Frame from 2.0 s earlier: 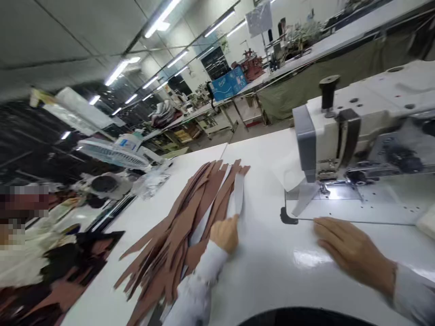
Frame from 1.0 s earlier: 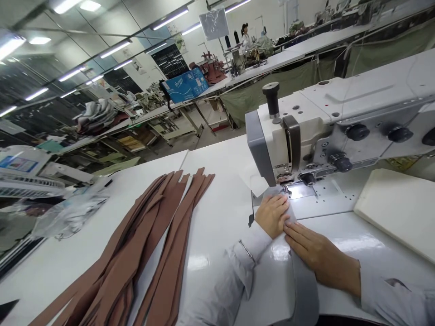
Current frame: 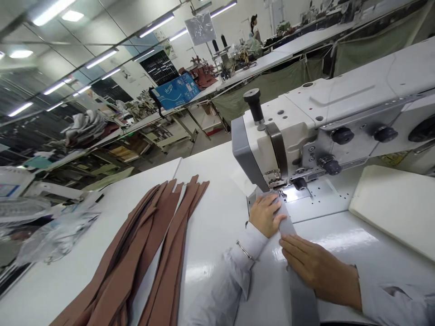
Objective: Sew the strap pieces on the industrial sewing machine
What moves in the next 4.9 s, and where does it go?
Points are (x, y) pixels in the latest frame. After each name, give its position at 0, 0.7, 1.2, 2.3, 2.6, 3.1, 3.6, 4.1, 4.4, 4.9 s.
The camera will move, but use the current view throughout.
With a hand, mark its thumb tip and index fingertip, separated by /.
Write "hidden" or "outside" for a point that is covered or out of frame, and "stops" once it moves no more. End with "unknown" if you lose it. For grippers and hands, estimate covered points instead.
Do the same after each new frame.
brown strap piece with grey backing: (294, 258) (293, 254) (290, 246) (279, 211) (277, 203) (283, 209) (289, 233) (297, 262) stops
thin white sheet: hidden hidden hidden outside outside outside (270, 250) (252, 252) (252, 259) (253, 256)
left hand: (286, 215)/(284, 206) (290, 220)/(284, 206) (292, 220)/(286, 210) (393, 222)/(394, 226) (400, 228)/(399, 222) (399, 215)/(396, 216) (266, 289)/(264, 288) (287, 239)/(288, 220) (285, 253)/(290, 234) (286, 249)/(289, 231)
right hand: (297, 263)/(278, 251) (295, 267)/(278, 254) (288, 270)/(274, 258) unknown

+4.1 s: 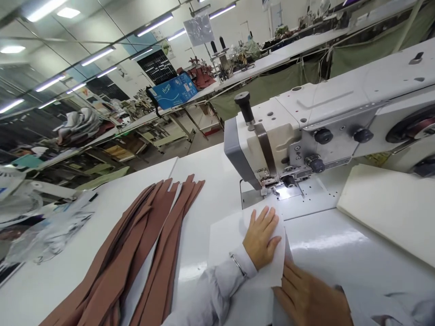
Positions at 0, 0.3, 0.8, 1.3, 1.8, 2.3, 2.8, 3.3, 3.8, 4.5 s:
brown strap piece with grey backing: (287, 258) (288, 259) (289, 259) (289, 259) (289, 257) (286, 250) (284, 242) (285, 243) (279, 233) (275, 222)
thin white sheet: (245, 249) (244, 255) (245, 253) (246, 252) (245, 253) (245, 252) (243, 240) (243, 238) (241, 226) (239, 211)
left hand: (278, 236)/(280, 218) (276, 250)/(281, 231) (277, 246)/(281, 229) (279, 238)/(282, 229) (282, 238)/(281, 220) (281, 239)/(279, 220) (280, 230)/(277, 213) (283, 239)/(278, 212) (268, 233)/(276, 209) (267, 219)/(272, 209)
right hand: (280, 287)/(274, 285) (281, 296)/(273, 291) (280, 297)/(273, 294) (281, 298)/(277, 297) (278, 297)/(269, 291) (284, 281)/(270, 278) (280, 270)/(269, 268) (279, 273)/(271, 261) (277, 265)/(268, 252) (275, 253)/(265, 240)

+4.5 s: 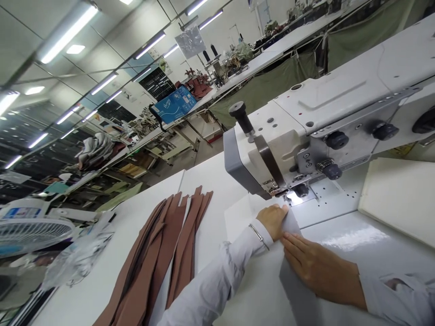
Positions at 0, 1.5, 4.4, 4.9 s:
brown strap piece with grey backing: (171, 267) (171, 267) (171, 267) (157, 297)
thin white sheet: (251, 222) (251, 211) hidden (239, 188)
left hand: (282, 227)/(285, 216) (286, 215)/(287, 213) (240, 218)/(235, 208) (188, 271)/(182, 264)
right hand: (295, 266)/(283, 252) (289, 253)/(277, 238) unknown

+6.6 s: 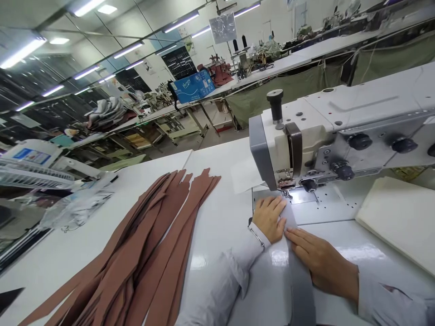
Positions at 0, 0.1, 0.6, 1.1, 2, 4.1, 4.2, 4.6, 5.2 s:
brown strap piece with grey backing: (297, 261) (295, 259) (294, 259) (293, 254) (292, 248) hidden hidden (295, 296) (298, 270)
thin white sheet: hidden hidden hidden hidden hidden (286, 240) (271, 243) (258, 238) (256, 246)
left hand: (285, 222)/(287, 204) (285, 220)/(287, 203) (283, 216)/(286, 202) (286, 214)/(286, 201) (290, 214)/(288, 205) (271, 275)/(274, 276) (266, 278)/(265, 271) (289, 233)/(294, 215) (292, 246)/(290, 222)
right hand: (305, 257)/(289, 250) (306, 257)/(287, 248) (303, 262)/(282, 248) (296, 265)/(279, 251) (293, 264)/(278, 250) unknown

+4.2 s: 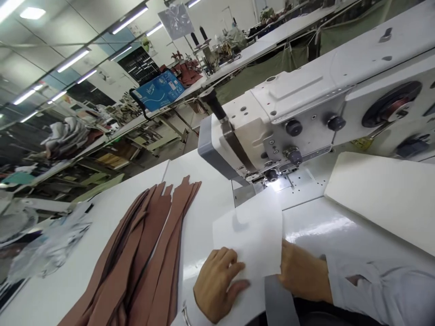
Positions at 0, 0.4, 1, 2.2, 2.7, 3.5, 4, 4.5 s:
brown strap piece with grey backing: hidden (276, 281) (278, 256) (279, 246) (278, 243) (275, 234) (274, 234) (271, 227)
thin white sheet: (250, 237) (241, 234) (239, 243) (240, 244) (240, 243) (239, 234) (234, 235) (232, 224)
left hand: (247, 271)/(247, 264) (269, 222)/(272, 204) (272, 234)/(269, 211) (274, 236)/(271, 214) (274, 237)/(271, 213) (272, 230)/(269, 210) (268, 238)/(270, 209) (260, 231)/(268, 204)

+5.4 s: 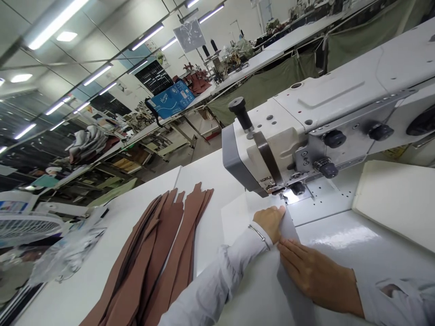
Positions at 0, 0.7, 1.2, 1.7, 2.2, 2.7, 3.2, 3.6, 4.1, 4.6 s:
brown strap piece with grey backing: (289, 234) (290, 227) (290, 228) (290, 224) (290, 224) (287, 214) (253, 154) (245, 148) stops
thin white sheet: (248, 226) (248, 217) (246, 210) (245, 205) (242, 199) (239, 189) (242, 182) (242, 182) (243, 180) (238, 188)
left hand: (278, 226)/(284, 214) (282, 214)/(284, 215) (281, 211)/(284, 214) (280, 209)/(283, 203) (284, 217)/(285, 208) (282, 211)/(283, 202) (297, 215)/(283, 206) (290, 212)/(281, 204) (267, 195)/(269, 195) (207, 228)/(202, 223)
right hand: (292, 267)/(280, 256) (287, 261)/(277, 248) (283, 259)/(276, 246) (286, 262)/(276, 247) (299, 263)/(283, 259) (293, 249)/(278, 244) (290, 256)/(281, 251) (294, 256)/(284, 252) (291, 258)/(282, 250) (292, 263)/(285, 252)

